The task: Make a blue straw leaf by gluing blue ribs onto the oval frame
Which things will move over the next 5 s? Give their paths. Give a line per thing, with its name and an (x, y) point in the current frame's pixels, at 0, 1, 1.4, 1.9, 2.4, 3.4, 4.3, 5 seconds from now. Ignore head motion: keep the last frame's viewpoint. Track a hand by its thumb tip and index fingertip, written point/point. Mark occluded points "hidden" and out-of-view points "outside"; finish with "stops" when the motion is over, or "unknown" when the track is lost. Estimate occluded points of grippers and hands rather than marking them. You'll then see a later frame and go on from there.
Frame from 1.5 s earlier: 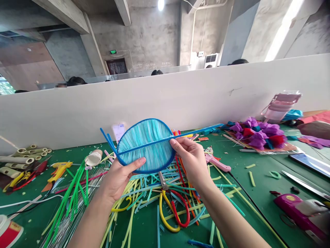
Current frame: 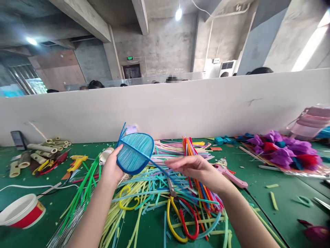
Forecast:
blue oval straw leaf: (135, 153) (156, 171) (155, 176) (156, 179) (167, 157) (155, 191) (155, 194) (159, 194)
left hand: (126, 145)/(128, 144) (147, 149)/(146, 143) (145, 150)/(145, 149) (149, 152)/(151, 154) (150, 158)/(152, 160) (149, 192)/(147, 184) (147, 189)/(145, 184) (144, 187)/(148, 182)
right hand: (179, 164)/(171, 161) (165, 158)/(161, 156) (162, 161)/(159, 160) (163, 160)/(159, 161) (183, 151)/(180, 149) (180, 187)/(180, 190) (180, 186)/(183, 200) (178, 190)/(180, 199)

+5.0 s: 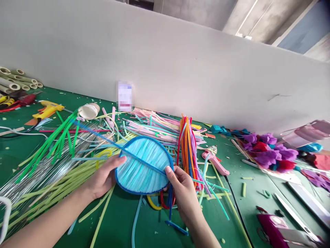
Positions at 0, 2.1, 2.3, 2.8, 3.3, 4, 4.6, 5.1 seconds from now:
blue oval straw leaf: (144, 165) (122, 136) (108, 139) (109, 138) (124, 148) (128, 153) (131, 155) (134, 156)
scissors with yellow and red handles: (160, 197) (160, 197) (158, 180) (196, 186) (200, 182) (180, 189) (180, 187) (182, 180)
left hand: (128, 155)/(134, 150) (109, 145)/(111, 132) (95, 138)/(98, 130) (95, 141)/(96, 135) (109, 146)/(113, 139) (112, 149)/(113, 140) (118, 150)/(116, 141) (124, 152)/(120, 143)
right hand: (167, 166)/(166, 173) (162, 200)/(159, 188) (159, 191)/(157, 171) (196, 198)/(175, 168) (186, 192)/(176, 166) (163, 187)/(168, 169) (165, 184)/(169, 165) (171, 178)/(182, 174)

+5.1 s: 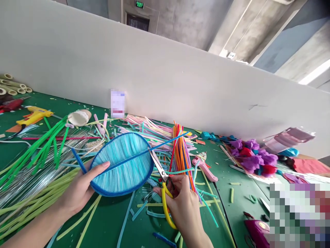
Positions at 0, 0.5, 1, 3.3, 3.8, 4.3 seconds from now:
blue oval straw leaf: (122, 164) (123, 165) (124, 164) (125, 166) (119, 157) (124, 166)
scissors with yellow and red handles: (167, 187) (165, 188) (165, 188) (166, 195) (170, 183) (158, 185)
left hand: (112, 160)/(109, 150) (114, 163)/(113, 151) (115, 163)/(115, 151) (120, 175)/(121, 163) (112, 158)/(107, 144) (113, 164)/(112, 149)
right hand: (159, 186)/(170, 182) (155, 185)/(168, 192) (157, 183)/(166, 193) (158, 185)/(164, 199) (160, 183)/(169, 182) (166, 179)/(159, 177)

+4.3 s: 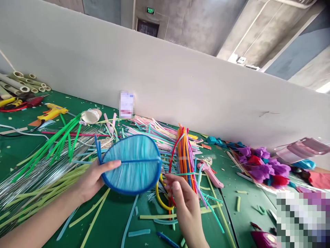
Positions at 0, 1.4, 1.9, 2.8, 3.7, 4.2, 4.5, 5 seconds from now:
blue oval straw leaf: (131, 164) (140, 173) (128, 155) (124, 161) (129, 169) stops
left hand: (122, 161)/(120, 147) (130, 168)/(137, 162) (118, 155)/(122, 147) (117, 163)/(119, 151) (118, 167)/(122, 161) stops
right hand: (172, 180)/(165, 178) (145, 202)/(147, 180) (149, 194)/(145, 186) (190, 155)/(189, 158) (191, 155)/(189, 155) (190, 154)/(193, 160) (194, 145)/(195, 151) (194, 164)/(194, 167)

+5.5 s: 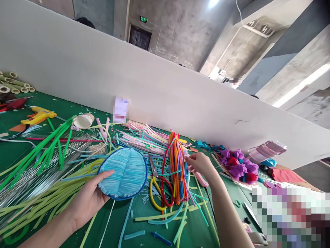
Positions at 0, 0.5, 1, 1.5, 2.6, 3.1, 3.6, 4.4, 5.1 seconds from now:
blue oval straw leaf: (123, 173) (122, 172) (127, 170) (128, 171) (128, 170) (126, 170) (126, 172) (127, 172) (136, 170)
short blue straw rib: (186, 169) (191, 162) (129, 170) (127, 171) (130, 170) (128, 170) (128, 171) (128, 170) (136, 164)
left hand: (113, 171)/(115, 164) (114, 171)/(116, 164) (117, 171)/(123, 166) (119, 174)/(124, 164) (119, 177)/(124, 164) (118, 176)/(122, 162) (120, 178)/(124, 162) (125, 189)/(126, 165) (111, 170)/(114, 166)
right hand: (184, 159)/(187, 167) (187, 163)/(189, 172) (126, 173)/(130, 183) (127, 176)/(129, 183) (130, 173)/(132, 180) (136, 164)/(139, 172) (125, 175)/(134, 160) (139, 159)/(146, 151) (154, 166)/(157, 161)

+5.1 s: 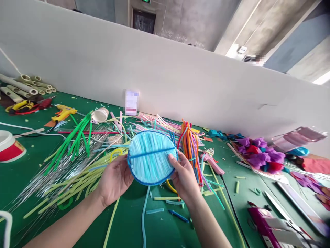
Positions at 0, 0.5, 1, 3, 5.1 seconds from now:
blue oval straw leaf: (153, 157) (147, 159) (143, 158) (161, 196) (161, 196)
short blue straw rib: (152, 152) (146, 156) hidden (182, 156) (182, 156)
long blue straw: hidden hidden hidden (167, 222) (163, 179)
left hand: (130, 158)/(132, 154) (133, 156)/(135, 148) (133, 157)/(133, 147) (179, 198)/(185, 195) (152, 132)/(159, 134)
right hand: (170, 154)/(171, 149) (162, 162)/(168, 157) (184, 153)/(182, 154) unknown

